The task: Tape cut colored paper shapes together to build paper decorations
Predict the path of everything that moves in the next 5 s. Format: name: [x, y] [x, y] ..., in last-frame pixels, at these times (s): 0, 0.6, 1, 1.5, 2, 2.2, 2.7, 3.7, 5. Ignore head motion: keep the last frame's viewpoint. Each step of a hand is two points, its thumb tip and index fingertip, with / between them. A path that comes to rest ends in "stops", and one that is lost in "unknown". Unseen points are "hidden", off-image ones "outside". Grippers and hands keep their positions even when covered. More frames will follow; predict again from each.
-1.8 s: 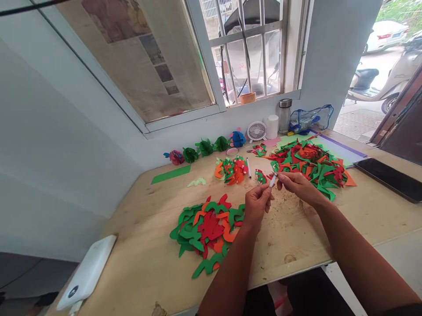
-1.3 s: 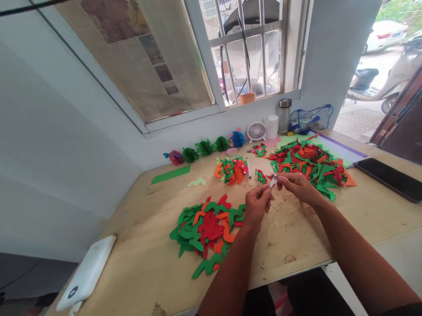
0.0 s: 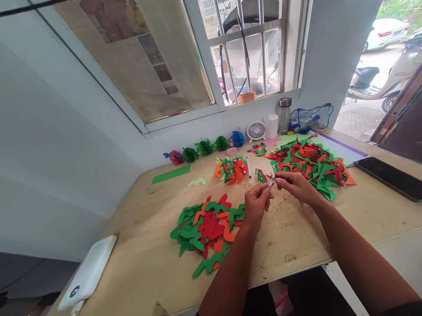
right hand: [275, 181]/[271, 185] [274, 181]/[274, 189] [273, 181]/[271, 183] [271, 185]/[268, 178] [271, 184]/[267, 178] [271, 184]/[267, 177] [271, 183]/[269, 175] [270, 184]/[267, 177] [270, 181]/[270, 175]

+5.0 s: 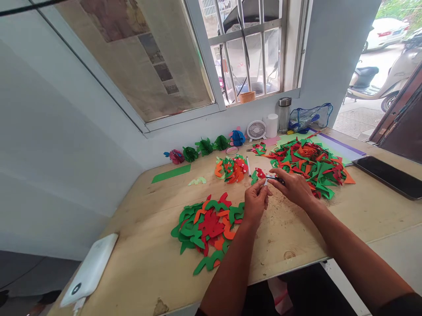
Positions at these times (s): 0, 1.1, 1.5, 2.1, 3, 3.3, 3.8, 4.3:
left hand: [270, 185]/[267, 177] [269, 184]/[263, 173] [268, 183]/[263, 181] [270, 184]/[266, 183] [273, 185]/[270, 185] [273, 185]/[270, 185] [273, 185]/[269, 185] [280, 196]/[279, 183]
right hand: [269, 180]/[270, 174] [270, 181]/[270, 173] [269, 182]/[269, 173] [268, 185]/[267, 173] [268, 186]/[266, 174] [268, 186]/[266, 175] [268, 185]/[265, 174] [274, 177]/[275, 165]

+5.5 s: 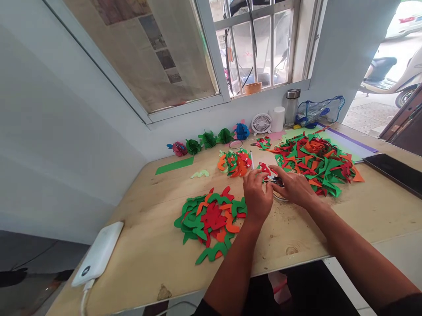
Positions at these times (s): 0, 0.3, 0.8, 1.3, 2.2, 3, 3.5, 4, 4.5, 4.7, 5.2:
right hand: [271, 183]/[270, 167] [271, 185]/[267, 169] [270, 186]/[265, 171] [271, 186]/[265, 171] [270, 186]/[269, 171] [277, 185]/[276, 174] [278, 184]/[278, 175] [280, 181]/[280, 175] [275, 180]/[272, 184] [274, 182]/[273, 186] [275, 181]/[276, 185]

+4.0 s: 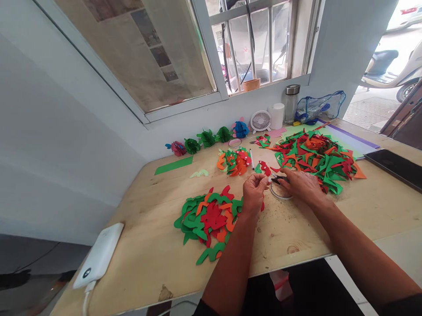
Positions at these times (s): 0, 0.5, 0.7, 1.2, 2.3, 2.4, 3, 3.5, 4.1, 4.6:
small scissors: [279, 179] hidden hidden hidden [287, 192] stops
left hand: [270, 177]/[267, 180] [271, 178]/[269, 181] [272, 179]/[269, 181] [272, 177]/[269, 180] [258, 176]/[255, 174] [255, 180]/[253, 173] [258, 194]/[261, 178] [257, 193]/[259, 175] [258, 187]/[249, 165] [261, 184]/[248, 165]
right hand: [280, 180]/[280, 173] [275, 178]/[272, 183] [274, 180]/[273, 185] [275, 180]/[276, 184] [278, 173]/[279, 177] [278, 173]/[279, 176] [277, 175]/[276, 175] [275, 177]/[275, 178] [269, 177]/[270, 177] [259, 180]/[256, 173]

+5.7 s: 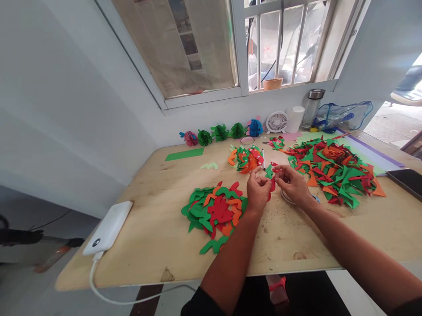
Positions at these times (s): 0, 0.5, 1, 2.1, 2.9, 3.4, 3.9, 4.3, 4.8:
right hand: [275, 179]/[274, 170] [275, 176]/[274, 173] [273, 179]/[271, 180] [276, 182]/[276, 184] stops

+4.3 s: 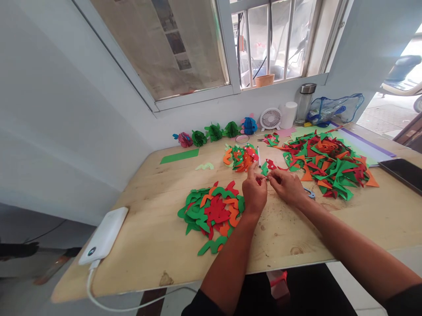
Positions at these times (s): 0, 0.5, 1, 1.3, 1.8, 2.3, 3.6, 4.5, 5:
red paper shape: [263, 179] [265, 179] [267, 178] [268, 180] [271, 177] [271, 176] [274, 182] [274, 182] [271, 180]
left hand: [264, 180]/[259, 163] [265, 178]/[258, 163] [265, 177]/[253, 163] [268, 178]/[256, 163] [268, 180]/[259, 165] [269, 179]/[259, 165] [277, 181]/[273, 169] [278, 181]/[274, 171] [272, 178]/[263, 165]
right hand: [270, 179]/[269, 182] [270, 176]/[269, 181] [272, 171]/[271, 176] [269, 176]/[270, 179] [271, 170]/[275, 176] [271, 170]/[276, 177] [275, 169]/[276, 170] stops

